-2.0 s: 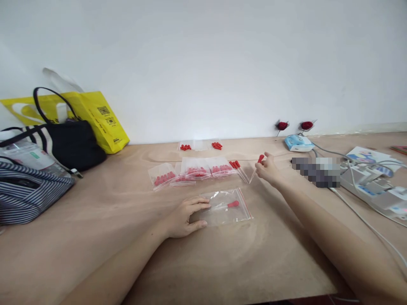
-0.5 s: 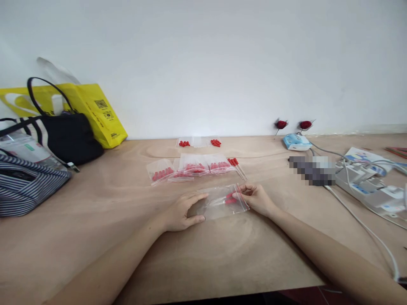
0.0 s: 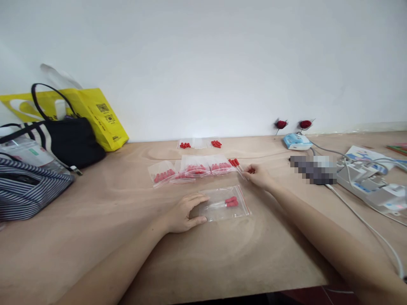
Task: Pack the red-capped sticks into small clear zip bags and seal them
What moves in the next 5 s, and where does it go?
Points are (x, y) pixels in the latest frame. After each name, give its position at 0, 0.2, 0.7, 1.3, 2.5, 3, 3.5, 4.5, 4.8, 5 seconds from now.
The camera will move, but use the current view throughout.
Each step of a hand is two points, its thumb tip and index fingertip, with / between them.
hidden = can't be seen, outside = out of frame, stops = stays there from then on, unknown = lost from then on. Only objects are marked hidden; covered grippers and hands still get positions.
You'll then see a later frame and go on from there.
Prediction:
red-capped stick: (242, 169) (241, 168) (259, 174) (245, 184) (222, 196) (222, 196) (222, 196) hidden hidden hidden
red-capped stick: (240, 169) (240, 169) (240, 169) (240, 169) (240, 167) (257, 184) (253, 190) (227, 209) (224, 206) (224, 206)
right hand: (241, 174)/(244, 175) (239, 167)/(243, 165) (256, 168)/(262, 158) (249, 181)/(250, 180) (238, 167)/(239, 164) (254, 181)/(260, 169) (252, 186)/(255, 183) (240, 204)/(240, 203) (237, 168)/(240, 164) (235, 165)/(240, 159)

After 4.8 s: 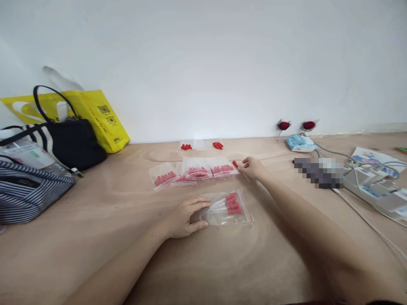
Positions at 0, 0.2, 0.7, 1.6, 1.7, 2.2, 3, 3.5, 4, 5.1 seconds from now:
red-capped stick: (241, 170) (241, 170) (259, 189) (243, 207) (240, 208) (231, 209) hidden hidden hidden hidden
clear zip bag of red-capped sticks: (225, 208) (224, 208) (225, 206) (224, 206) (224, 206) (223, 206) (229, 222) (225, 221) (225, 206) (224, 203)
left hand: (207, 225)/(214, 207) (207, 225)/(212, 207) (207, 221)/(213, 205) (206, 220)/(212, 205) (206, 220)/(212, 205) (207, 221)/(212, 206) (219, 233)/(221, 210) (218, 245)/(222, 228) (209, 227)/(214, 223) (210, 214)/(212, 215)
right hand: (239, 171)/(243, 166) (238, 168)/(243, 162) (256, 185)/(264, 173) (250, 208)/(247, 207) (250, 209)/(243, 210) (242, 210)/(242, 214) (250, 217)/(240, 212) (246, 242)/(236, 223) (247, 223)/(236, 216) (242, 215)/(240, 214)

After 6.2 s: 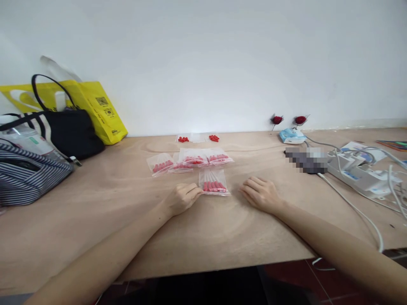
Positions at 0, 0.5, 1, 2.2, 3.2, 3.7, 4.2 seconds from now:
clear zip bag of red-capped sticks: (214, 182) (224, 181) (244, 157) stops
clear zip bag of red-capped sticks: (192, 157) (192, 157) (194, 156) (213, 184) (213, 184) (215, 185) (247, 175)
left hand: (202, 192)/(202, 194) (201, 191)/(209, 185) (210, 163)/(215, 161) (203, 200)/(205, 202) (202, 200)/(204, 202) (203, 201)/(205, 202) (201, 189)/(206, 182)
right hand: (241, 192)/(241, 193) (227, 196)/(217, 192) (246, 165)/(239, 162) (231, 197)/(231, 198) (216, 196)/(219, 198) (229, 203)/(230, 193) (264, 178)/(262, 180)

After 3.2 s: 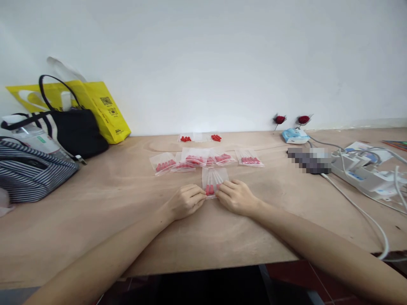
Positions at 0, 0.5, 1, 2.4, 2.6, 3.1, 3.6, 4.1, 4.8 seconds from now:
clear zip bag of red-capped sticks: (216, 183) (218, 184) (250, 174) (244, 156) stops
clear zip bag of red-capped sticks: (221, 156) (221, 156) (221, 156) (214, 185) (212, 186) (211, 182) (212, 181) stops
left hand: (205, 198)/(207, 200) (206, 199)/(208, 201) (204, 188)/(209, 181) (205, 200)/(206, 202) (204, 203)/(209, 200) (199, 197)/(202, 197) (203, 195)/(205, 196) (201, 195)/(204, 197) (203, 196)/(207, 195)
right hand: (219, 195)/(222, 197) (232, 202)/(232, 192) (267, 178)/(264, 180) (225, 212)/(222, 194) (223, 212)/(220, 197) (228, 193)/(229, 196) (213, 194)/(214, 196) (222, 191)/(224, 194) (229, 192)/(224, 190)

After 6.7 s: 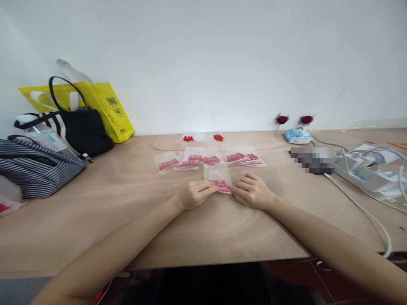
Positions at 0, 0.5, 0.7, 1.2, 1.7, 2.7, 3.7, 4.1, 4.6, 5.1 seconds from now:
clear zip bag of red-capped sticks: (218, 180) (219, 180) (218, 180) (216, 183) (216, 182) (214, 181) (215, 180) (222, 184) (253, 156) (231, 154)
left hand: (212, 192)/(218, 191) (207, 194)/(209, 193) (208, 195)/(211, 197) (212, 200)/(212, 201) (211, 198)/(214, 199) (205, 193)/(207, 194) (205, 192)/(208, 193) (210, 195)/(213, 196) (200, 169)/(205, 165) (207, 171)/(209, 173)
right hand: (233, 193)/(232, 192) (228, 199)/(227, 191) (228, 197)/(223, 190) (233, 195)/(224, 190) (225, 194)/(225, 190) (232, 194)/(231, 192) (235, 185)/(238, 189) (233, 199)/(228, 188) (267, 159)/(266, 161) (234, 154)/(232, 155)

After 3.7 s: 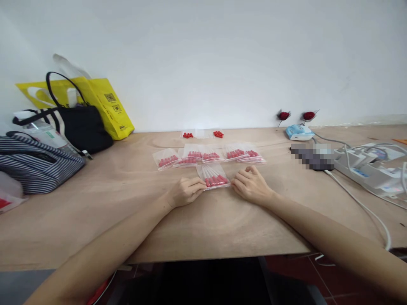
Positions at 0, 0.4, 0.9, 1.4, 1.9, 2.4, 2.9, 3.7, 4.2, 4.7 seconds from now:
clear zip bag of red-capped sticks: (213, 176) (220, 180) (252, 152) (230, 151) (225, 152) stops
clear zip bag of red-capped sticks: (211, 154) (211, 154) (211, 154) (211, 159) (213, 175) (212, 174) stops
left hand: (203, 188)/(206, 190) (208, 192)/(211, 192) (199, 166)/(204, 161) (206, 167)/(208, 169) (205, 187)/(209, 184) (206, 186)/(210, 185) (208, 188)/(208, 189) (204, 185)/(207, 186) stops
right hand: (234, 181)/(237, 186) (232, 195)/(227, 184) (267, 155)/(265, 158) (233, 150)/(232, 152) (230, 177)/(228, 170) (221, 189)/(220, 185) (220, 186)/(216, 182) (227, 189)/(225, 185) (209, 184)/(213, 188) (224, 180)/(227, 183)

